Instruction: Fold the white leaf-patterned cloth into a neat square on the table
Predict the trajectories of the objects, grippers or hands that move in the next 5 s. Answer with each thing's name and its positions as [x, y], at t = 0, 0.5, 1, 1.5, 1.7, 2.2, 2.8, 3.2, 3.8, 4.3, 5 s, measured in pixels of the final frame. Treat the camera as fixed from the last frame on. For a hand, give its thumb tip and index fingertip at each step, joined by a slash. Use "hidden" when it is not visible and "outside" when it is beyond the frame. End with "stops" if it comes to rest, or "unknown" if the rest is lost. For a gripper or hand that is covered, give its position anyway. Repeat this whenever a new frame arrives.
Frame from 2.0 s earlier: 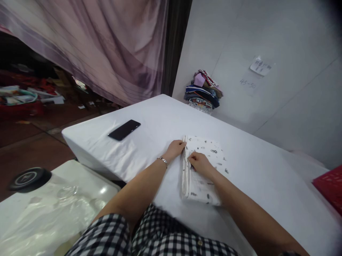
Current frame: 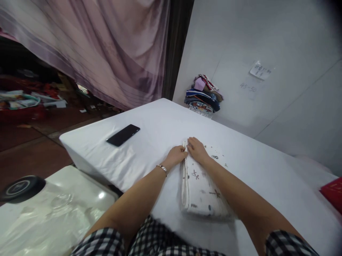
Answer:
left hand: [185, 154]/[185, 155] [186, 154]/[184, 149] [185, 153]/[183, 149] [186, 152]/[183, 148] [186, 152]/[183, 148] [208, 167]/[205, 158] [203, 172]/[199, 160] [191, 163]/[185, 154] [189, 162]/[178, 154] [188, 162]/[181, 158] [190, 163]/[178, 156]
right hand: [189, 146]/[186, 141] [188, 150]/[187, 143] [199, 160]/[199, 151] [198, 190]/[194, 172] [196, 195]/[192, 176] [197, 196]/[192, 179] [224, 197]/[222, 181] [234, 189]/[233, 178] [236, 182]/[234, 175] [236, 187]/[232, 175] [238, 189]/[228, 179]

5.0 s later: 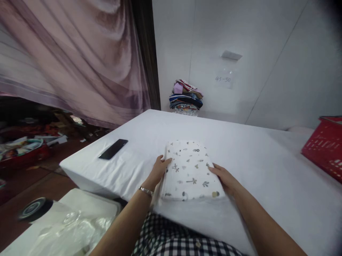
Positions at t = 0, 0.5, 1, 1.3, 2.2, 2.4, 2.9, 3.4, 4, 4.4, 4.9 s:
white leaf-patterned cloth: [190, 169] [188, 171] [187, 176] [187, 174] [194, 164] stops
right hand: [209, 168]/[205, 163] [208, 170]/[204, 168] [206, 170]/[201, 169] [206, 170]/[202, 163] [212, 171]/[211, 174] [215, 166]/[214, 169] [187, 142]/[189, 136] [186, 141]/[188, 136] [185, 141]/[188, 136] unknown

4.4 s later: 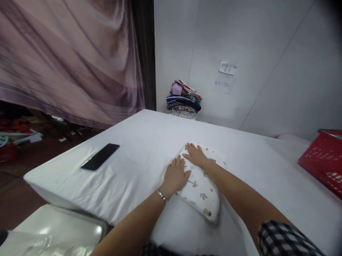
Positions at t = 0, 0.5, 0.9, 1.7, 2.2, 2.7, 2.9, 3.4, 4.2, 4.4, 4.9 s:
white leaf-patterned cloth: [197, 179] [197, 178] [198, 176] [199, 174] [198, 176] [199, 179] [208, 183] [216, 184] [210, 182] stops
left hand: [189, 171]/[184, 160] [189, 171]/[184, 160] [189, 171]/[183, 160] [187, 169]/[183, 158] [176, 164]/[174, 161] [179, 167]/[177, 166] [185, 173]/[183, 170] [194, 184]/[193, 181] [196, 183]/[193, 183] [195, 181]/[193, 184] [194, 184]/[193, 182]

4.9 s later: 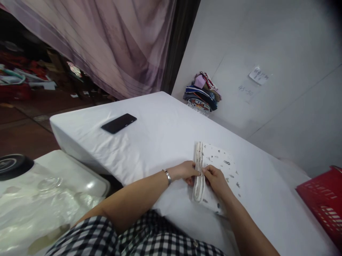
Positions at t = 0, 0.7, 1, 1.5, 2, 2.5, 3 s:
right hand: [203, 169]/[205, 176] [204, 150]/[206, 154] [201, 150]/[204, 154] [200, 148]/[202, 152] [201, 148]/[201, 150] [226, 162]/[225, 159] [237, 177]/[232, 177]

